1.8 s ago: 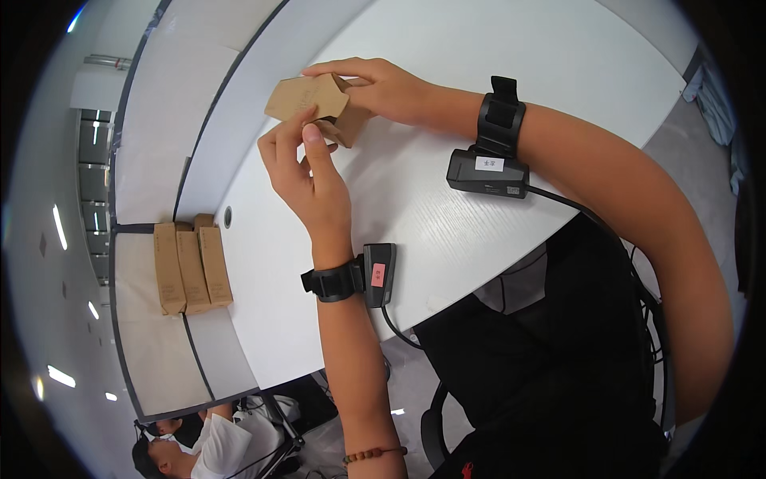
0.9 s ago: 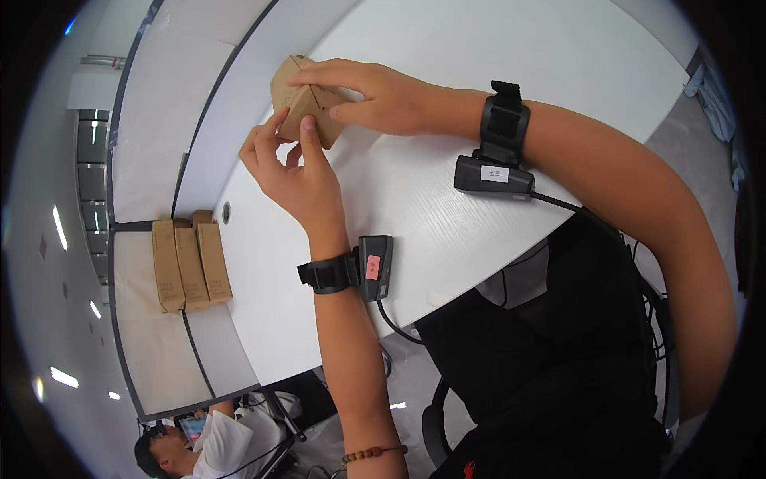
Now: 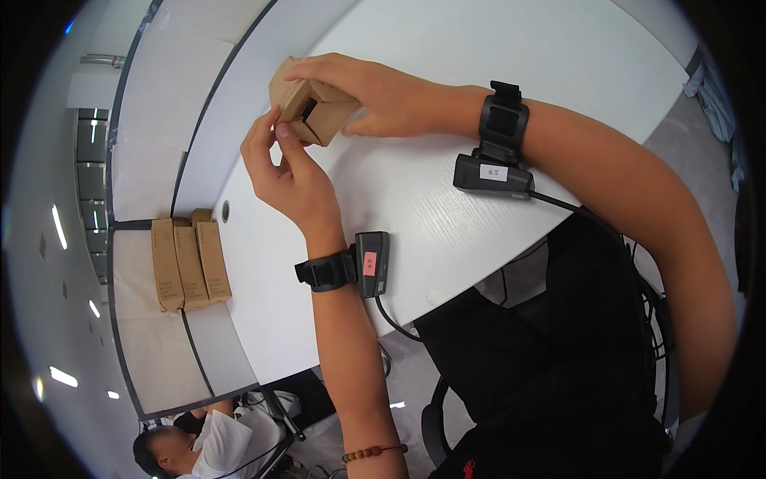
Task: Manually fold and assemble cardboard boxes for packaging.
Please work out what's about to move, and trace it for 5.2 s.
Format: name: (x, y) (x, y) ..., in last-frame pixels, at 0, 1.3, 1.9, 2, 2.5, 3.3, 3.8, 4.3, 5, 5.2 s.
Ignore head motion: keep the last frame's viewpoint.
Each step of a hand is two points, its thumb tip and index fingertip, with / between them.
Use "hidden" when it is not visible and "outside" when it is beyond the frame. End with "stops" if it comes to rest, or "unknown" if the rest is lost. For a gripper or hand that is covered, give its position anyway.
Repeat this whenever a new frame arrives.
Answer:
long brown cardboard box: (312, 101) (313, 86) (315, 80) (314, 76) (312, 86) (305, 91) (309, 89) (305, 91) (297, 95) (305, 94)
left hand: (286, 123)/(277, 103) (336, 120)/(271, 83) (336, 118)/(274, 81) (333, 110)/(282, 75) (329, 124)/(281, 79) (334, 121)/(270, 91) (337, 121)/(276, 89) (325, 121)/(263, 89) (320, 122)/(251, 92) (303, 120)/(271, 94)
right hand: (345, 120)/(290, 77) (339, 112)/(302, 60) (363, 87)/(318, 40) (360, 90)/(316, 48) (341, 106)/(298, 62) (324, 73)/(300, 52) (327, 69)/(306, 52) (337, 96)/(283, 57) (330, 100)/(291, 70) (334, 90)/(296, 67)

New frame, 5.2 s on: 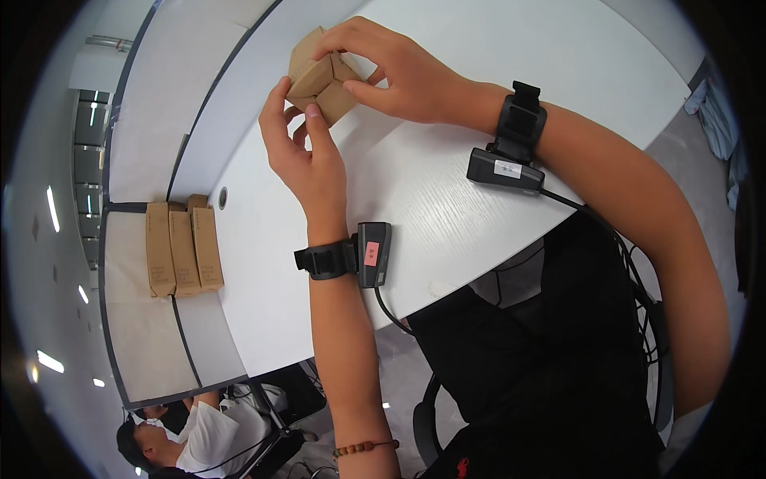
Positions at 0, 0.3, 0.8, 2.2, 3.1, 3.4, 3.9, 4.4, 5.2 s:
long brown cardboard box: (321, 79) (310, 81) (314, 82) (199, 181) (137, 249) stops
left hand: (316, 104)/(286, 76) (340, 99)/(270, 76) (300, 109)/(272, 122) (209, 219)/(184, 224) (196, 193)/(162, 175) (313, 112)/(269, 103) (326, 110)/(318, 101) (324, 113)/(319, 112) (322, 111)/(318, 110)
right hand: (349, 78)/(314, 51) (344, 83)/(309, 49) (370, 83)/(355, 64) (392, 74)/(386, 68) (385, 76)/(386, 73) (387, 76)/(385, 74) (384, 90)/(375, 78) (365, 215)/(336, 163) (365, 178)/(334, 142)

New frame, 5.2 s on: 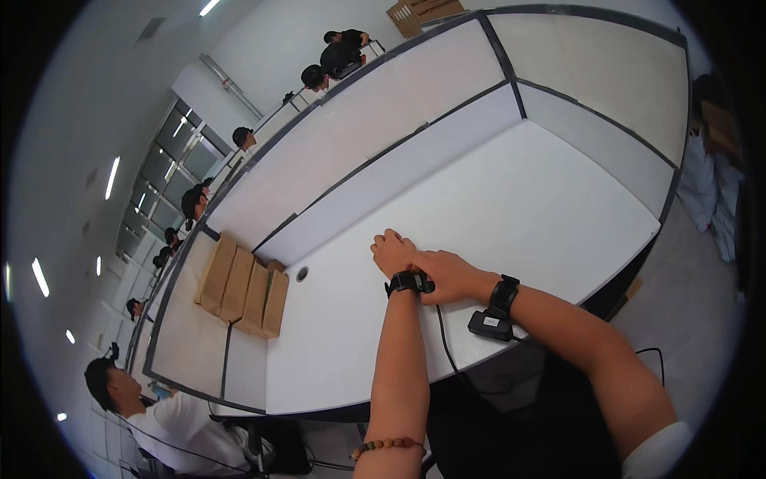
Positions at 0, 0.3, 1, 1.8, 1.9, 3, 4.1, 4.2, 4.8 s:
left hand: (400, 238)/(397, 236) (403, 239)/(401, 238) (395, 234)/(393, 233) (384, 224)/(384, 225) (384, 224)/(384, 225) (394, 225)/(392, 228) (388, 227)/(389, 227) stops
right hand: (423, 292)/(409, 264) (425, 293)/(410, 267) (428, 293)/(420, 274) (420, 288)/(410, 273) (420, 287)/(410, 272) (414, 279)/(410, 266) (412, 289)/(400, 271) (407, 291)/(400, 270) (407, 296)/(403, 266)

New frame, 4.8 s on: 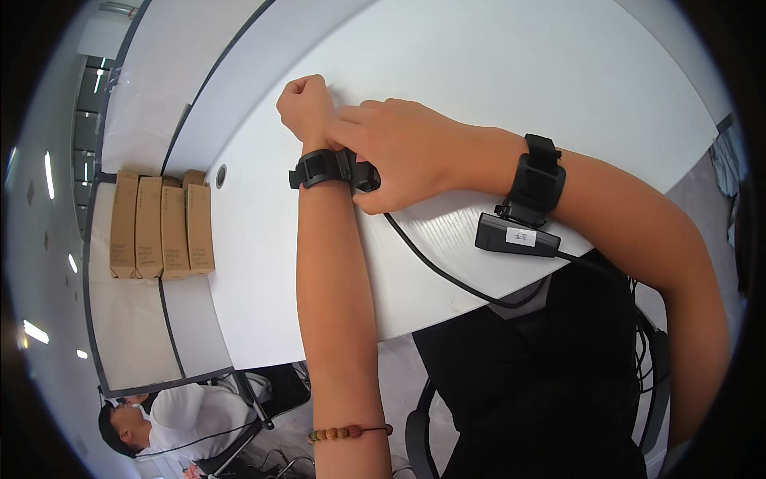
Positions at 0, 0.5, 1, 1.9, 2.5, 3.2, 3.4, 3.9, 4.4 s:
left hand: (317, 80)/(320, 80) (317, 77)/(320, 81) (322, 82)/(325, 84) (371, 66)/(370, 68) (372, 74)/(363, 59) (380, 78)/(366, 54) (378, 77)/(364, 49) (388, 71)/(368, 48) (386, 73)/(367, 48)
right hand: (359, 180)/(343, 130) (357, 190)/(348, 155) (358, 163)/(364, 144) (393, 62)/(392, 63) (387, 70)/(376, 66) (398, 77)/(382, 75) (403, 70)/(388, 65) (416, 59)/(403, 54) (414, 60)/(403, 52)

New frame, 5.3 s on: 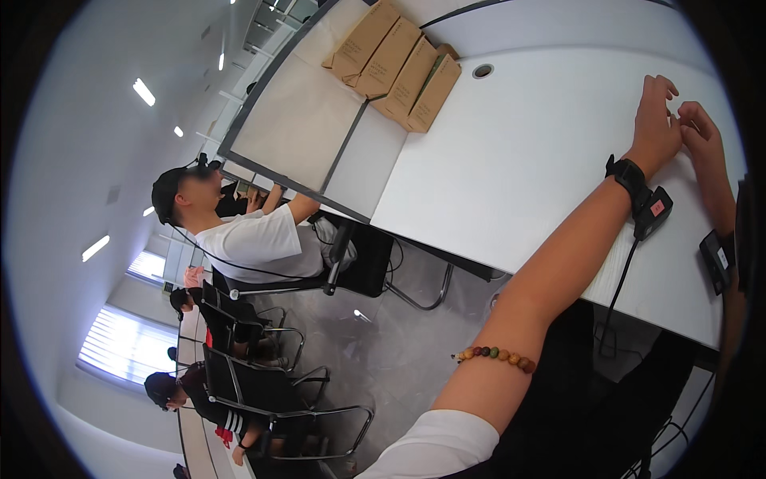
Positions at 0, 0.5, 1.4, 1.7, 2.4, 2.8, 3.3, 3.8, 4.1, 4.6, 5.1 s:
left hand: (669, 118)/(670, 95) (671, 118)/(675, 97) (670, 117)/(675, 97) (667, 116)/(672, 99) (672, 115)/(676, 108) (678, 117)/(682, 110) (670, 113)/(675, 107) (673, 119)/(675, 111) (675, 121)/(678, 114) (669, 116)/(673, 111) (684, 118)/(687, 116)
right hand: (682, 125)/(677, 112) (686, 126)/(680, 110) (687, 124)/(684, 113) (683, 125)/(677, 113) (685, 127)/(691, 128) (689, 128)/(695, 130) (683, 124)/(689, 125) (685, 122)/(691, 127) (686, 126)/(696, 132) (683, 120)/(693, 130) (696, 131)/(708, 141)

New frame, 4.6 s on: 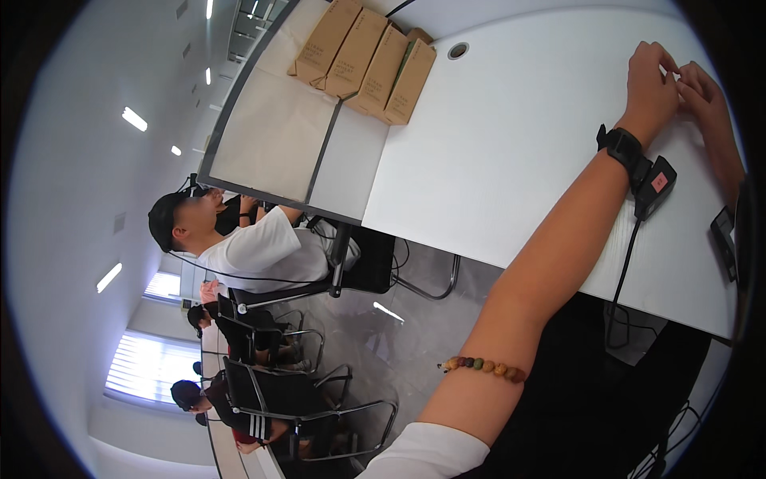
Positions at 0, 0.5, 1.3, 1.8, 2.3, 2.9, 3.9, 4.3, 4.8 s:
left hand: (664, 77)/(667, 71) (680, 77)/(682, 75) (668, 73)/(670, 65) (676, 76)/(678, 76) (684, 74)/(680, 70) (680, 68)/(672, 60) (686, 73)/(676, 64) (686, 79)/(675, 70) (683, 80)/(674, 71)
right hand: (679, 80)/(691, 90) (694, 90)/(709, 100) (670, 84)/(671, 84) (683, 73)/(677, 71) (690, 62)/(680, 60) (679, 52)/(666, 55) (681, 52)/(670, 59) (680, 56)/(672, 66) (678, 56)/(678, 78)

